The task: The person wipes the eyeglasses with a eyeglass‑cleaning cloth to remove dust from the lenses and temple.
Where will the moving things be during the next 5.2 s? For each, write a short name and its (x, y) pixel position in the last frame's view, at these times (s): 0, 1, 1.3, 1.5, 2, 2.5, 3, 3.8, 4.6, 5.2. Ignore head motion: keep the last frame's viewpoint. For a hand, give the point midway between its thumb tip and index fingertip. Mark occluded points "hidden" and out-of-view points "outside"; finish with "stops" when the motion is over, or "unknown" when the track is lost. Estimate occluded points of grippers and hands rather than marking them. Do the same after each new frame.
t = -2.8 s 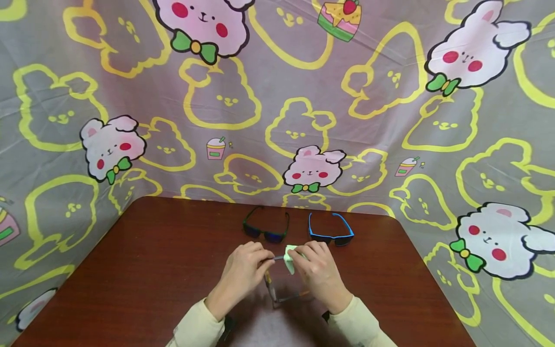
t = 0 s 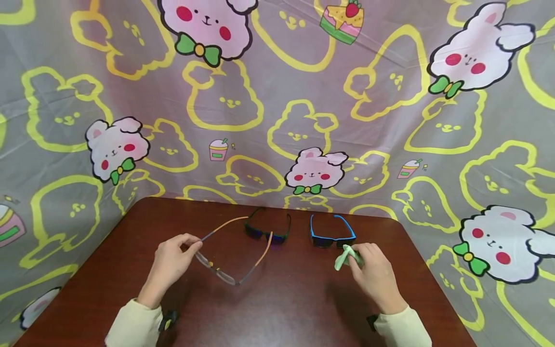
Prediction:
clear eyeglasses with orange temples: (216, 267) (184, 254) (176, 247) (172, 245) (169, 241) (166, 238) stops
light green cleaning cloth: (346, 256) (345, 265) (346, 267) (346, 268) (343, 271) (342, 273) (341, 272) (338, 273) (335, 282) (335, 281)
left hand: (199, 243) (160, 241) (149, 237) (146, 237) (142, 236) (138, 235) (139, 229) (240, 226) (247, 230) (247, 235)
right hand: (350, 255) (349, 265) (351, 267) (350, 269) (348, 270) (346, 272) (345, 272) (339, 267) (340, 278) (338, 276)

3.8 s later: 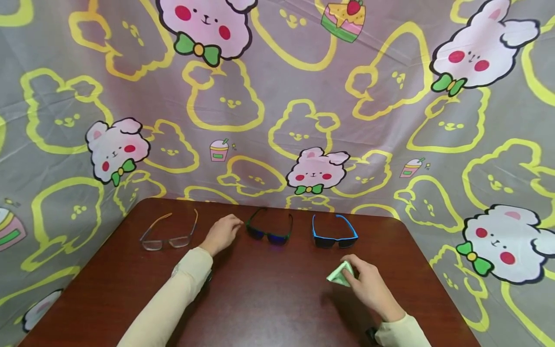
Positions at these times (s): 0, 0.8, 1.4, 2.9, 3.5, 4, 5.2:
dark green sunglasses with mirrored lenses: (266, 234) (267, 235) (267, 240) (286, 232) (294, 233) (294, 233) (300, 234)
light green cleaning cloth: (340, 274) (338, 282) (337, 281) (335, 256) (329, 244) (325, 246) (310, 236)
left hand: (241, 226) (249, 230) (249, 236) (258, 234) (266, 239) (266, 239) (274, 243)
right hand: (341, 268) (342, 279) (340, 277) (338, 249) (332, 235) (326, 236) (309, 245)

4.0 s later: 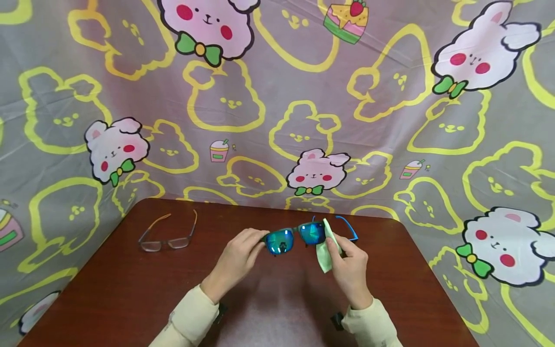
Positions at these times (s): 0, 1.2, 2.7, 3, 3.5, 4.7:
dark green sunglasses with mirrored lenses: (296, 235) (301, 236) (304, 241) (306, 241) (305, 241) (290, 235)
light green cleaning cloth: (326, 248) (311, 238) (308, 236) (303, 238) (290, 243) (320, 259)
left hand: (267, 240) (275, 245) (280, 248) (282, 249) (280, 247) (264, 240)
right hand: (328, 238) (311, 248) (306, 246) (301, 248) (288, 257) (316, 253)

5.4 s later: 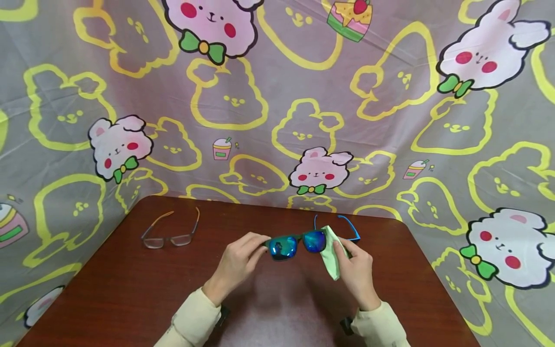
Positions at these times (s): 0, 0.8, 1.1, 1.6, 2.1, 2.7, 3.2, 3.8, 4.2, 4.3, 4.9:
light green cleaning cloth: (330, 254) (330, 254) (332, 249) (330, 249) (325, 239) (329, 241) (324, 238) (320, 240) (317, 238) (317, 238) (321, 236)
left hand: (270, 245) (274, 250) (275, 249) (270, 244) (267, 242) (268, 245) (273, 246) (278, 247) (280, 246) (280, 246) (285, 250)
right hand: (334, 241) (332, 241) (335, 240) (334, 242) (326, 244) (330, 245) (325, 247) (318, 251) (315, 252) (314, 252) (317, 247)

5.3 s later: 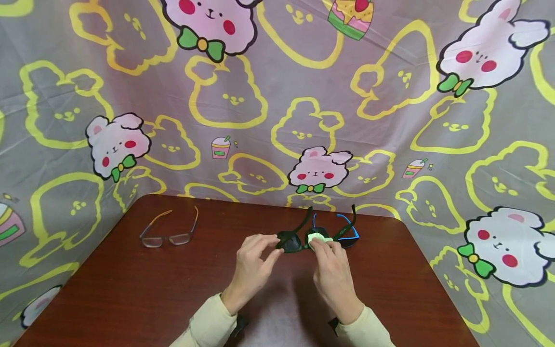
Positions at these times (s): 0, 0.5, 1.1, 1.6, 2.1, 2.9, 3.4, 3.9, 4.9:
light green cleaning cloth: (317, 239) (322, 237) (313, 245) (307, 240) (300, 240) (298, 241) (299, 241) (295, 242) (293, 257)
right hand: (317, 249) (319, 245) (316, 249) (311, 247) (300, 253) (298, 253) (298, 252) (293, 250) (294, 261)

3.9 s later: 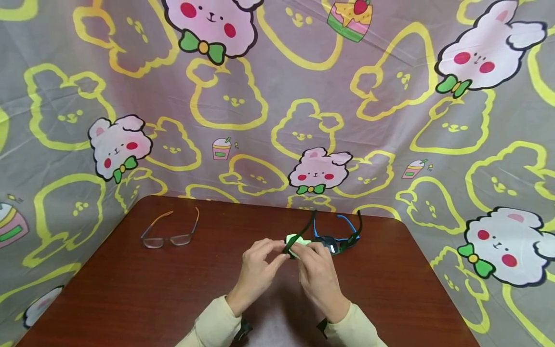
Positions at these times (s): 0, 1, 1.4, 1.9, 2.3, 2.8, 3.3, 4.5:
dark green sunglasses with mirrored lenses: (312, 247) (301, 242) (290, 244) (287, 245) (291, 249) (296, 253) (295, 251) (297, 257)
light green cleaning cloth: (296, 242) (293, 257) (321, 259) (333, 257) (337, 254) (333, 256) (327, 253) (326, 252)
left hand: (288, 251) (278, 244) (267, 245) (263, 244) (268, 248) (273, 250) stops
right hand: (293, 250) (295, 261) (321, 254) (339, 251) (341, 249) (334, 249) (337, 248) (333, 252)

